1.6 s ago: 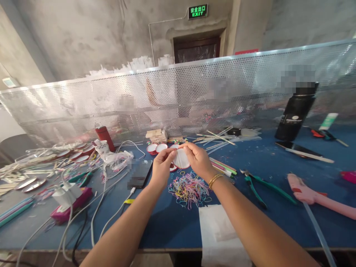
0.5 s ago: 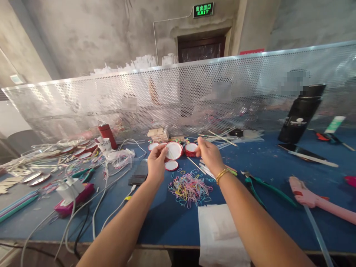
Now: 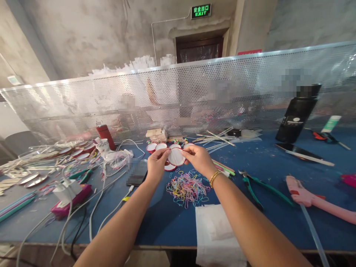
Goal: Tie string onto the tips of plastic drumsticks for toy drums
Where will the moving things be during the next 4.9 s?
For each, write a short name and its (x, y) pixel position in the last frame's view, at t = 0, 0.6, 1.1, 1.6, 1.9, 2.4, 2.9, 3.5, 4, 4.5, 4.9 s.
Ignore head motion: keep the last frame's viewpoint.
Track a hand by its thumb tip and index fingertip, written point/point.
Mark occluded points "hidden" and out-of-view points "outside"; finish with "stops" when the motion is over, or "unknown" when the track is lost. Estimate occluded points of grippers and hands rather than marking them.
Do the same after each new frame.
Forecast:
white toy drum disc with red rim: (176, 156) (176, 158) (177, 156) (183, 150) (186, 150) (184, 152) (181, 154) (179, 155) (181, 154) stops
left hand: (172, 149)/(171, 150) (172, 152)/(171, 152) (178, 160)/(173, 149) (175, 157)/(175, 148) (173, 157)/(174, 149) (172, 157)/(173, 150) (171, 161)/(171, 149) (178, 165)/(175, 150) (178, 164)/(176, 151) (182, 164)/(180, 151) (181, 165)/(180, 152)
right hand: (180, 152)/(181, 156) (180, 154)/(181, 156) (182, 151)/(183, 154) (187, 148)/(188, 150) (190, 148)/(191, 149) (186, 150)/(190, 151) (184, 151)/(187, 152) (185, 150)/(183, 149) (187, 147)/(183, 148) (190, 144)/(186, 147) (189, 144)/(184, 148)

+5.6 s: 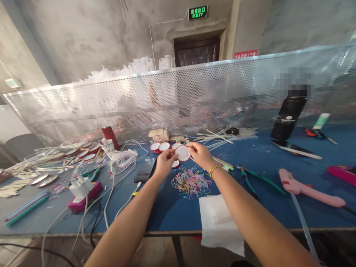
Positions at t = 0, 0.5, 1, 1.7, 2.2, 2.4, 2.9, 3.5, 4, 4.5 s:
left hand: (179, 155)/(177, 153) (181, 156)/(179, 154) (181, 154)/(179, 151) (187, 163)/(183, 151) (181, 155)/(178, 153) (178, 154)/(176, 153) (178, 155)/(175, 153) (185, 164)/(179, 149) (185, 163)/(180, 150) (182, 156)/(178, 151)

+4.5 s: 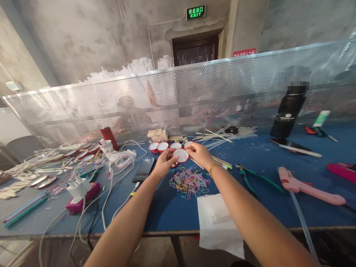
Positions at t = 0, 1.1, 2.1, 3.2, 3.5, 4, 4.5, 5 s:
left hand: (180, 157)/(177, 151) (174, 154)/(176, 155) (179, 159)/(176, 156) (179, 157)/(178, 154) (184, 166)/(180, 150) (185, 168)/(179, 152) (184, 167)/(179, 150) (183, 167)/(180, 151)

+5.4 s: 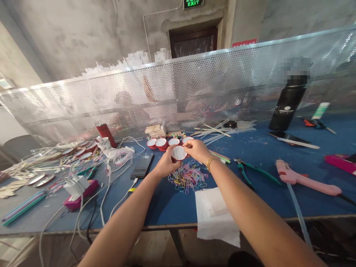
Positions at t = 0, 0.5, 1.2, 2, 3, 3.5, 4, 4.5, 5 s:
left hand: (180, 163)/(178, 147) (181, 161)/(176, 146) (181, 162)/(178, 147) (182, 163)/(178, 147) (176, 149)/(172, 156) (176, 150)/(173, 155) (175, 151)/(174, 158) (175, 150)/(175, 151) (175, 152)/(174, 155)

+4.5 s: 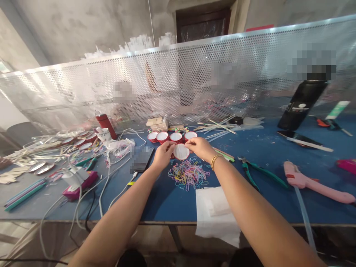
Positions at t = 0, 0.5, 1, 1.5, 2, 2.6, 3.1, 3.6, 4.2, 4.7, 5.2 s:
white toy drum disc with red rim: (181, 151) (181, 153) (181, 154) (181, 152) (180, 152) (179, 152) (180, 151) (181, 152) (181, 152) (180, 151) (173, 149)
left hand: (176, 145)/(176, 146) (176, 147)/(175, 151) (176, 148)/(176, 150) (183, 151)/(177, 152) (185, 153)/(177, 152) (185, 158)/(179, 150) (185, 160)/(182, 141) (183, 161)/(181, 142) (185, 162)/(182, 142) (176, 146)/(174, 150) (170, 145)/(172, 147)

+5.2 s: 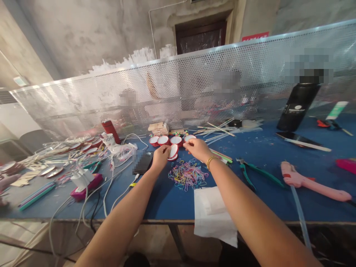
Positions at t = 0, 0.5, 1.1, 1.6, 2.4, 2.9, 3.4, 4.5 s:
white toy drum disc with red rim: (172, 151) (173, 151) (155, 174) stops
left hand: (170, 147)/(172, 150) (172, 148)/(170, 152) (148, 168)/(151, 168) (157, 163)/(159, 163) (166, 194)/(168, 195) unknown

